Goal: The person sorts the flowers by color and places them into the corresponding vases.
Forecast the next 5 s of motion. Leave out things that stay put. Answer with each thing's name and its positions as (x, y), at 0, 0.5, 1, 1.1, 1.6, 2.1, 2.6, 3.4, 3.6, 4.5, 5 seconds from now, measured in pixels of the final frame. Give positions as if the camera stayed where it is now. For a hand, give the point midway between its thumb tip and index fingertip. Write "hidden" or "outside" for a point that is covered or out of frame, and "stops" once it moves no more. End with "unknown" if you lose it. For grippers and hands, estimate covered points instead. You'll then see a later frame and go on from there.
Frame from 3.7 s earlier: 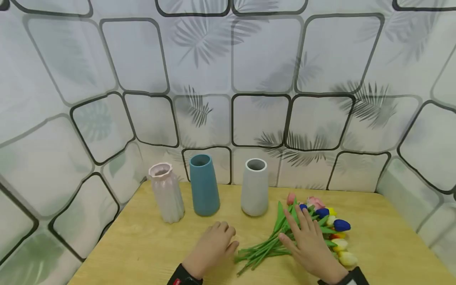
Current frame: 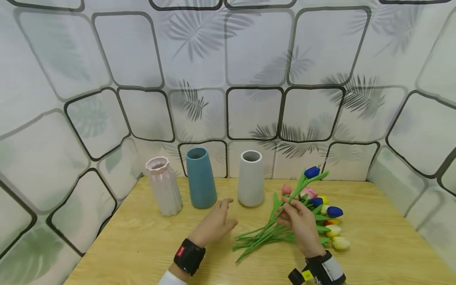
blue tulip with white tag: (299, 188) (323, 156) (286, 162) (280, 161) (262, 154) (253, 153) (254, 151) (253, 153) (248, 154) stops
left hand: (234, 207) (245, 180) (246, 181) (246, 180) (245, 180) (245, 181) (246, 180) (246, 180) (245, 180) (252, 237) (256, 234)
right hand: (283, 201) (294, 161) (270, 159) (266, 159) (254, 156) (253, 155) (253, 158) (258, 157) (260, 160) (269, 199) (268, 214)

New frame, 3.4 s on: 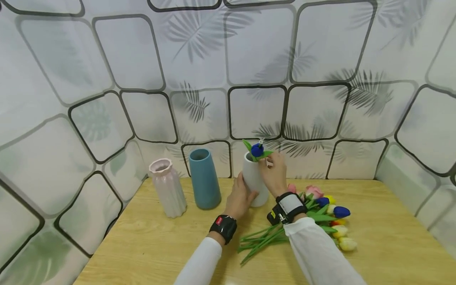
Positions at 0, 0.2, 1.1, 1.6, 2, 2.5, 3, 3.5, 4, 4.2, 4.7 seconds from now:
blue tulip: (313, 206) (313, 206) (313, 206) (313, 206) (294, 208) (295, 200) (303, 202) (325, 190) (342, 182) (335, 164) (289, 141)
left hand: (250, 180) (249, 181) (256, 239) (261, 235) (260, 231) (259, 227) (256, 225) (241, 213) (246, 186) (250, 180) (249, 180)
right hand: (261, 158) (263, 160) (272, 200) (272, 216) (274, 223) (276, 208) (282, 207) (298, 195) (298, 171) (289, 154) (268, 149)

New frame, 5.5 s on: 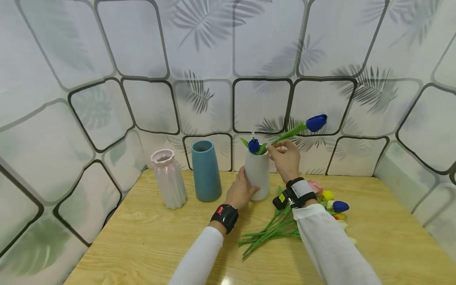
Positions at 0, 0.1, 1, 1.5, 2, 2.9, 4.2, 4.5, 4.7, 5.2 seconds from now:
blue tulip: (291, 133) (288, 129) (263, 130) stops
pink rose: (314, 188) (314, 188) (314, 188) (303, 190) (303, 183) (328, 173) (272, 153) (250, 145) (241, 138) (224, 125)
left hand: (251, 175) (251, 175) (238, 190) (234, 191) (229, 193) (201, 173) (209, 174) stops
right hand: (271, 146) (269, 146) (291, 207) (285, 212) (290, 198) (305, 175) (239, 147) (226, 145) (220, 140) (216, 144)

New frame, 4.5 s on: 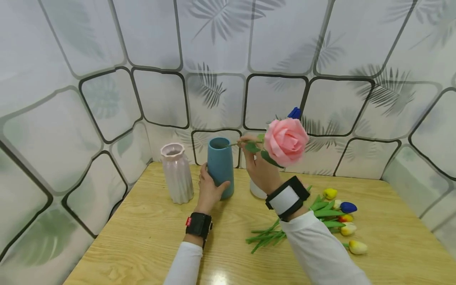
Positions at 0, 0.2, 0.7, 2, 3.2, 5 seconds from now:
pink rose: (269, 143) (260, 136) (239, 121) (227, 126) stops
right hand: (241, 142) (235, 137) (229, 140) (246, 204) (283, 214) unknown

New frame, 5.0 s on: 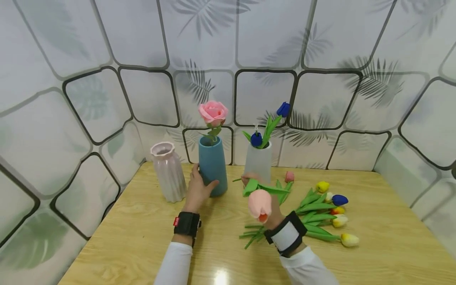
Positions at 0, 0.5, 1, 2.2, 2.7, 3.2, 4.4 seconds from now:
pale pink tulip: hidden (256, 177) hidden (218, 133) (224, 129) stops

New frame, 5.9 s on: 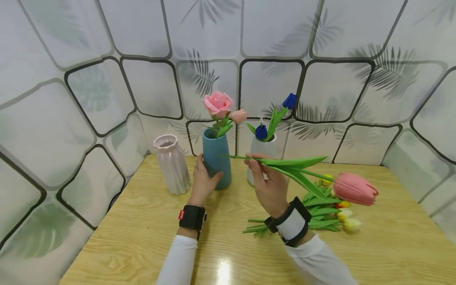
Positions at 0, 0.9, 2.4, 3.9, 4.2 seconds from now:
deep pink tulip: (299, 169) (227, 130) (211, 127) stops
left hand: (211, 163) (212, 163) (212, 163) (244, 182) (244, 182)
right hand: (250, 159) (219, 135) (216, 149) (313, 209) (306, 209)

